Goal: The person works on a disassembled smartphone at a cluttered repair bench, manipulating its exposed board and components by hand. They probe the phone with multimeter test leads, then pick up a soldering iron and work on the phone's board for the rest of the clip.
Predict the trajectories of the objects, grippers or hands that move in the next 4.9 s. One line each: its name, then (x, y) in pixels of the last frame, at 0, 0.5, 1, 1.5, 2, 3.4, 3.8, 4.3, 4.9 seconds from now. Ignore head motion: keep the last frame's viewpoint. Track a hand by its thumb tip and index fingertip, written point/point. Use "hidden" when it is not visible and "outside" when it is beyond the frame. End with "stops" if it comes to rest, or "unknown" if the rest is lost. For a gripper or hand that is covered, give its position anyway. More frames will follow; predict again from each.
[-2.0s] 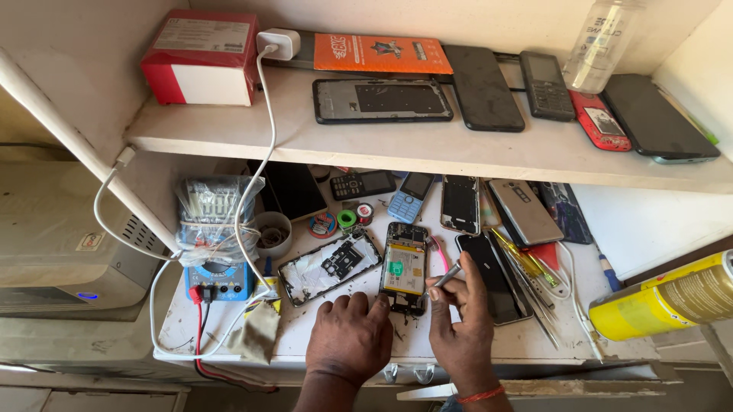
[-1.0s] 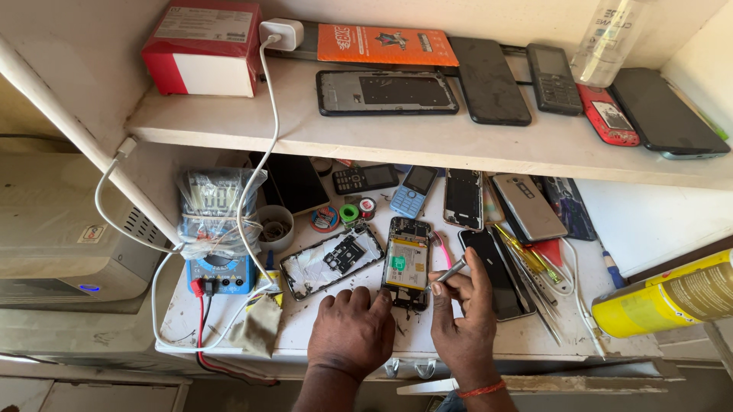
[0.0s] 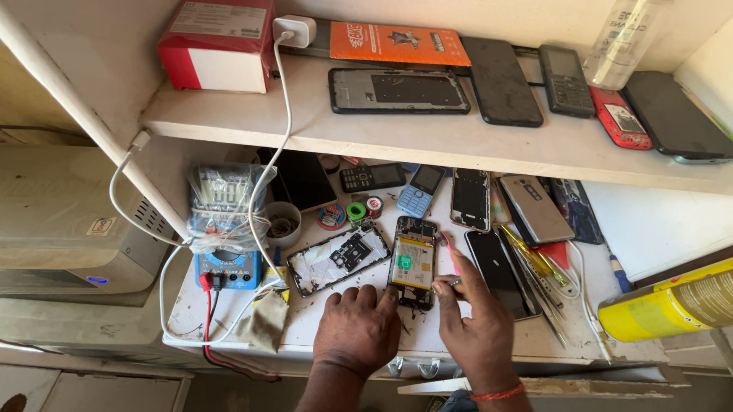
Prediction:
silver precision screwdriver: (449, 283) (448, 284) (447, 275) (453, 280) (455, 278) (451, 283) (451, 281) (453, 282) (537, 282)
right hand: (437, 288)/(457, 252) (430, 285)/(448, 251) (432, 274)/(444, 247) (433, 276)/(451, 253) (434, 276)/(453, 258) (442, 283)/(452, 246) (435, 282)/(452, 253) (437, 286)/(456, 251) (525, 274)/(562, 247)

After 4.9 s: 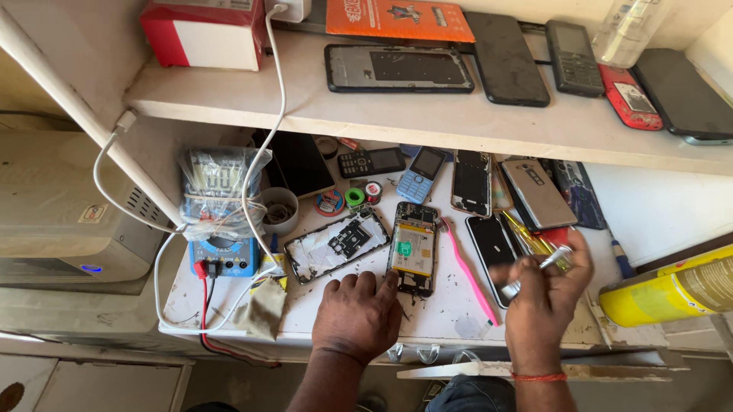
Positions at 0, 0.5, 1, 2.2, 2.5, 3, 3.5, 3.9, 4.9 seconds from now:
silver precision screwdriver: (539, 268) (473, 289) (481, 286) (475, 274) (475, 272) (445, 279) (428, 281) (432, 283) (441, 282)
left hand: (391, 302)/(392, 272) (391, 301)/(393, 272) (390, 302)/(392, 272) (391, 298)/(382, 279) (391, 299)/(380, 291) (390, 299)/(381, 281) (388, 298)/(378, 290) stops
right hand: (528, 261)/(566, 233) (465, 293)/(463, 285) (465, 288)/(468, 278) (459, 273)/(464, 274) (460, 271)/(464, 272) (430, 278)/(438, 277) (412, 281)/(422, 278) (418, 284)/(423, 279) (419, 287)/(422, 278)

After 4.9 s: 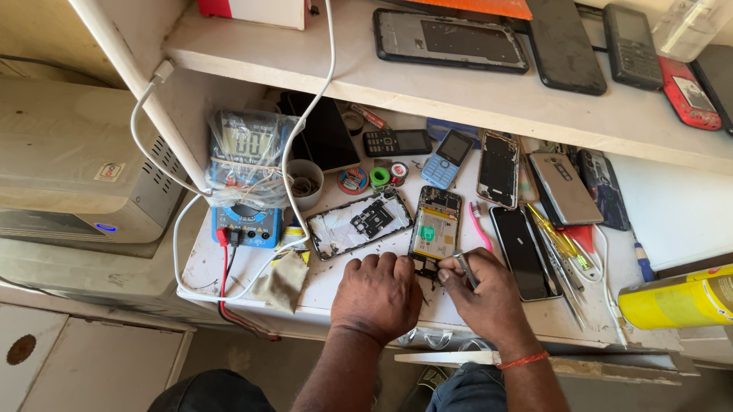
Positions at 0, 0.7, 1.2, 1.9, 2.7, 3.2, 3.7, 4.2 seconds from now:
silver precision screwdriver: (466, 270) (464, 261) (465, 262) (479, 259) (488, 256) (484, 256) (478, 258) (476, 257)
right hand: (443, 274)/(446, 265) (441, 270)/(442, 266) (441, 270)/(443, 264) (455, 258)/(454, 257) (483, 253)/(511, 229) (478, 253)/(506, 230) (471, 257)/(497, 232) (461, 259)/(489, 232)

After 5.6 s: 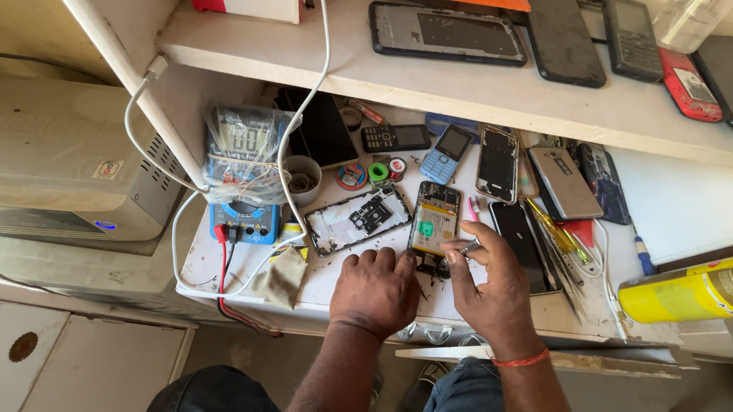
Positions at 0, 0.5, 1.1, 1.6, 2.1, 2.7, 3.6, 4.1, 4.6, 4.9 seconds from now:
silver precision screwdriver: (465, 250) (468, 250) (467, 252) (471, 255) (470, 255) (470, 257) (471, 252) (572, 252) (502, 260) (491, 254)
left hand: (409, 278)/(408, 256) (411, 279)/(409, 255) (410, 279)/(410, 258) (411, 279)/(409, 259) (410, 281)/(409, 255) (404, 281)/(394, 268) (413, 284)/(410, 277) (407, 284)/(402, 272) (408, 283)/(404, 257) (407, 284)/(402, 268)
right hand: (447, 255)/(465, 224) (443, 252)/(471, 224) (447, 254)/(460, 225) (451, 261)/(474, 227) (449, 256)/(466, 226) (451, 258)/(467, 223) (449, 254)/(471, 227) (565, 239)/(590, 217) (487, 262)/(489, 252) (479, 258)/(479, 253)

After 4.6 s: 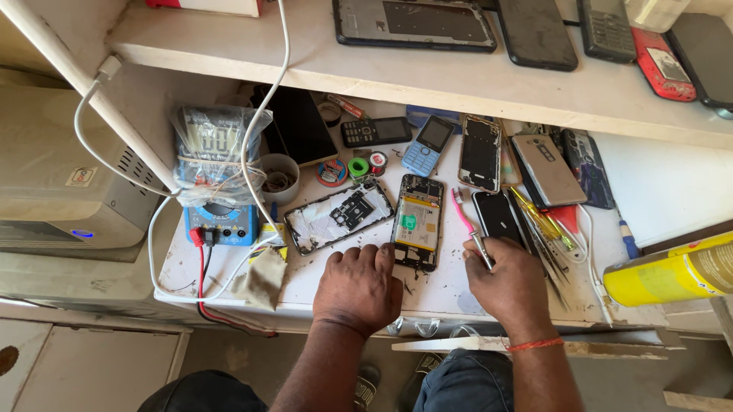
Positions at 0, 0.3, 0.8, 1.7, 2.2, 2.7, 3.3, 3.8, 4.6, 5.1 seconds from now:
silver precision screwdriver: (482, 251) (472, 245) (466, 242) (476, 240) (464, 232) (407, 236) (412, 246) (411, 258) (419, 244) (414, 246)
left hand: (389, 278)/(385, 252) (388, 279)/(383, 264) (386, 277)/(376, 261) (386, 277)/(378, 258) (387, 275)/(377, 260) (378, 262)/(369, 250) stops
right hand: (467, 253)/(470, 243) (459, 250)/(460, 244) (457, 254)/(459, 252) (464, 241)/(480, 248) (445, 236)/(451, 233) (398, 238)/(405, 232) (404, 248)/(398, 237) (404, 259)/(399, 245) (405, 246)/(409, 238) (402, 250)/(404, 244)

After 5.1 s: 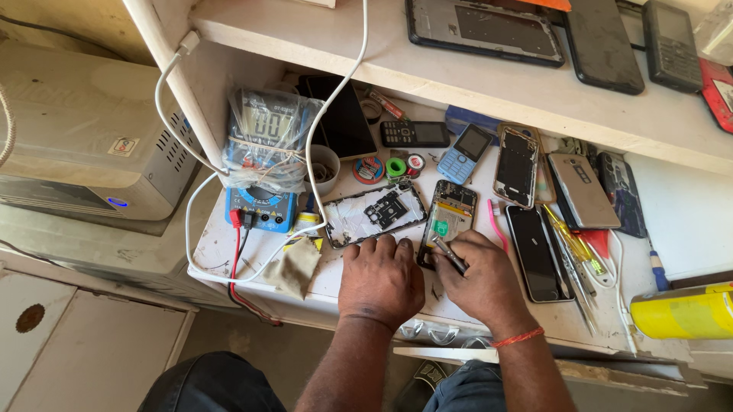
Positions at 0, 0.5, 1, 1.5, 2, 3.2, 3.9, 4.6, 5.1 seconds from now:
silver precision screwdriver: (449, 253) (450, 237) (435, 239) (437, 263) (435, 275) (439, 268) (455, 254) (435, 242) (437, 236)
right hand: (436, 256)/(438, 250) (439, 243)/(450, 239) (429, 245)/(434, 236) (444, 269)/(431, 253) (440, 276)/(430, 251) (440, 269)/(427, 248) (439, 252)/(445, 246) (429, 251)/(439, 247) (431, 244)/(439, 236)

